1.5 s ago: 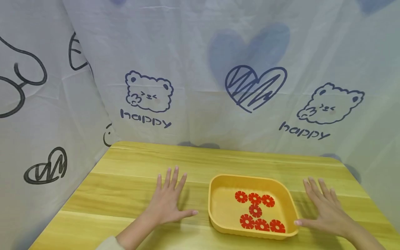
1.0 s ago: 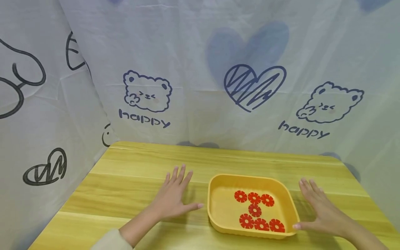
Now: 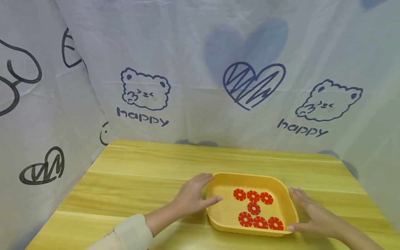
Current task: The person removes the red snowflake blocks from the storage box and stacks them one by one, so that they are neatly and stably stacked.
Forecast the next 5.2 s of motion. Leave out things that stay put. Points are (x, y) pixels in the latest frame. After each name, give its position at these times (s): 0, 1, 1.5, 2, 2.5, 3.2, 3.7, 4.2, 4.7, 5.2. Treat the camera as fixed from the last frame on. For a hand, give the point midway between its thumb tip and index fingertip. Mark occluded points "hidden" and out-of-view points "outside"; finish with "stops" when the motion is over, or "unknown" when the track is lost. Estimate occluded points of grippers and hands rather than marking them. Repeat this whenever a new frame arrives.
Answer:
left hand: (215, 183) (235, 184) (239, 185) (237, 187) (233, 190) (233, 191) (232, 193) (232, 192) (235, 185) (234, 186)

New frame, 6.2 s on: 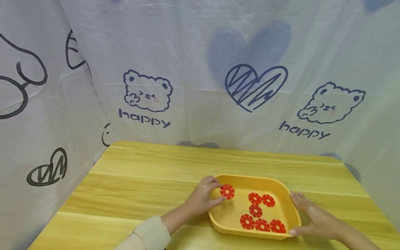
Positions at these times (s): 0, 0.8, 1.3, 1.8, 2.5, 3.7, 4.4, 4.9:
red snowflake block: (227, 192) (214, 196) (200, 198) (192, 205) (185, 208) stops
left hand: (221, 189) (209, 193) (196, 195) (187, 201) (183, 204) (182, 202) (185, 186) (195, 187)

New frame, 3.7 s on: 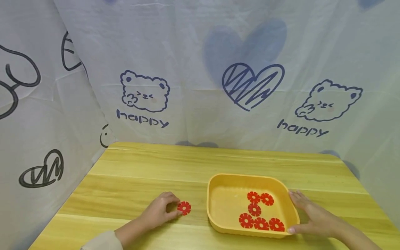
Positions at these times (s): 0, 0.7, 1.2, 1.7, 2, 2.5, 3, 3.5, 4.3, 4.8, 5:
left hand: (181, 202) (183, 186) (193, 186) (207, 186) (213, 187) (225, 190) (232, 192) (238, 193) (248, 197) (245, 207) (244, 209)

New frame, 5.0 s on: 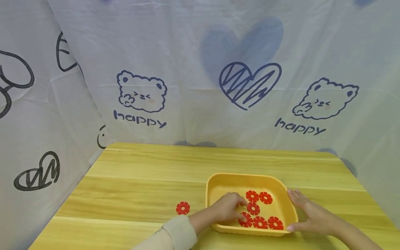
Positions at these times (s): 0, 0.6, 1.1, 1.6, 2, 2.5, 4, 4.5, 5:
red snowflake block: (245, 220) (245, 220) (246, 220) (245, 220) (246, 220) (246, 218) (234, 200) (228, 198) (214, 198)
left hand: (243, 209) (238, 212) (237, 212) (237, 213) (237, 213) (237, 211) (227, 195) (220, 194) (208, 195)

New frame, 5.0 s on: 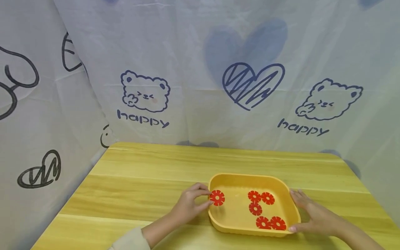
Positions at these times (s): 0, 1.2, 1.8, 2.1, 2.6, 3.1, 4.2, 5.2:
red snowflake block: (217, 198) (192, 201) (187, 206) stops
left hand: (210, 195) (187, 199) (181, 204) (180, 205) (181, 204) (181, 203) (181, 203) (181, 198)

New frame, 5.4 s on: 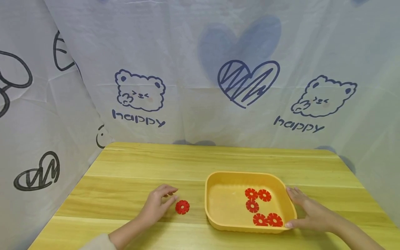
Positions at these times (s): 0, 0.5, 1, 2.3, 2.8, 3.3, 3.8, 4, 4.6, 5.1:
left hand: (178, 190) (186, 186) (196, 184) (231, 185) (242, 186) (250, 187) (251, 190) (249, 196) (243, 200) (243, 201)

